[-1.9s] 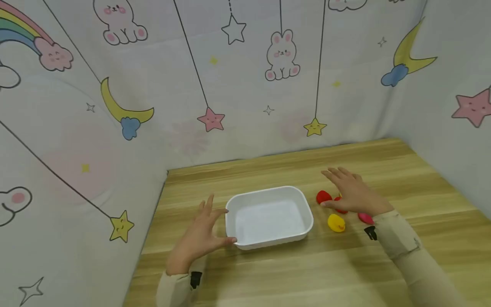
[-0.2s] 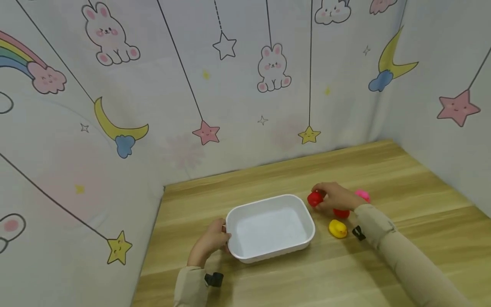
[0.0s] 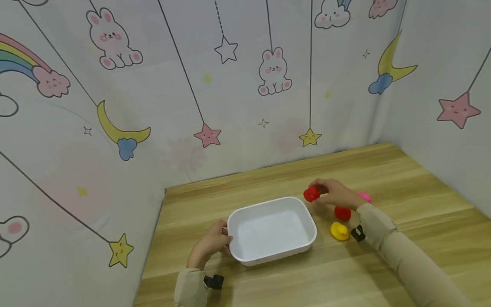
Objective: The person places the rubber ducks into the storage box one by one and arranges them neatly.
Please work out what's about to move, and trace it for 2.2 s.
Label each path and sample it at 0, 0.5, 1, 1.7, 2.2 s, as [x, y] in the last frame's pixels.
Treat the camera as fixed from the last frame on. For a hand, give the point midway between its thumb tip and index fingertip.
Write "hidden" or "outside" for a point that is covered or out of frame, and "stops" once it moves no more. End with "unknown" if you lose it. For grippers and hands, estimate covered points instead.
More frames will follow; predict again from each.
red rubber duck: [311, 194] [289, 184] [259, 194] [245, 224] [245, 229]
right hand: [305, 194] [285, 186] [255, 194] [242, 225] [242, 229]

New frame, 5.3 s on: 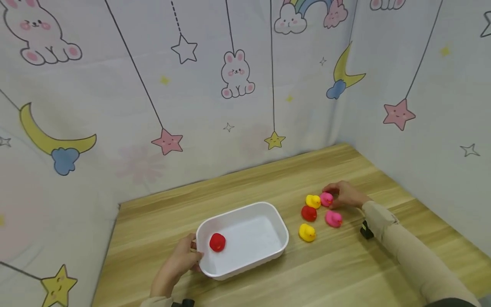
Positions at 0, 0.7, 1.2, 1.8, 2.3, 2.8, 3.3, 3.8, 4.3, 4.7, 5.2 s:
pink rubber duck: [327, 200] [325, 178] [302, 173] [261, 182] [231, 205] [228, 215] [234, 226] [238, 228] stops
right hand: [319, 200] [318, 178] [294, 173] [254, 183] [224, 206] [222, 216] [226, 227] [232, 229] [232, 226] [236, 207] [277, 185]

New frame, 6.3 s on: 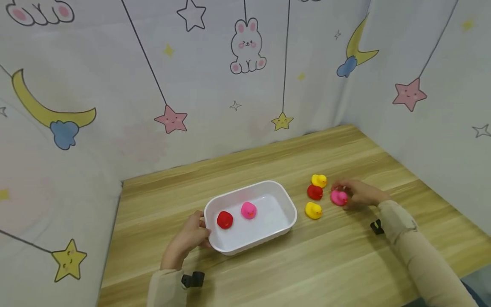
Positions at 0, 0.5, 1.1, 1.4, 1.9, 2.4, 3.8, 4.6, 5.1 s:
pink rubber duck: [340, 197] [336, 186] [309, 179] [288, 178] [268, 189] [267, 199] [269, 206] stops
right hand: [332, 198] [328, 187] [302, 179] [282, 178] [262, 191] [262, 200] [275, 185] [313, 173] [311, 182]

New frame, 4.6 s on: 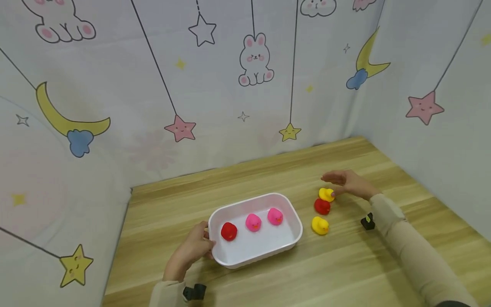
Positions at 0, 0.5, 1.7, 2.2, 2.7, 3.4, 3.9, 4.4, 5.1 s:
yellow rubber duck: [327, 194] [327, 194] [311, 180] [295, 180] [271, 190] [231, 224] [228, 233] [230, 246] [232, 248]
right hand: [321, 185] [318, 194] [305, 181] [289, 180] [266, 191] [226, 225] [223, 237] [226, 248] [227, 246]

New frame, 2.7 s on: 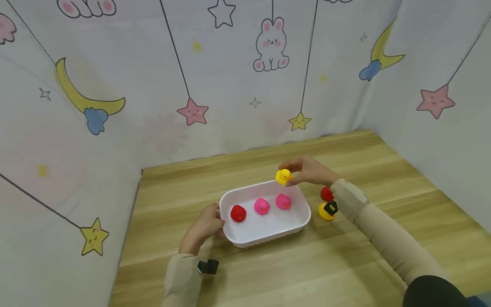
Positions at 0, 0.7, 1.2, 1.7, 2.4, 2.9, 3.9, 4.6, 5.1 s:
yellow rubber duck: [283, 177] [245, 207] [241, 215] [242, 228] [243, 230] stops
red rubber duck: [327, 194] [327, 194] [327, 194] [327, 194] [327, 194] [327, 194] [327, 194] [329, 191] [320, 181]
right hand: [277, 177] [239, 208] [235, 219] [238, 230] [238, 229] [256, 205] [325, 189] [322, 192] [314, 183]

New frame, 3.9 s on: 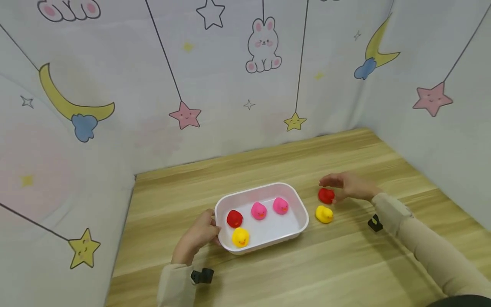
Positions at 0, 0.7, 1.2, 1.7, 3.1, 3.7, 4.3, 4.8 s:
red rubber duck: [326, 195] [326, 193] [316, 183] [292, 190] [266, 229] stops
right hand: [321, 191] [318, 194] [310, 185] [286, 191] [260, 231] [261, 224] [278, 206] [312, 194]

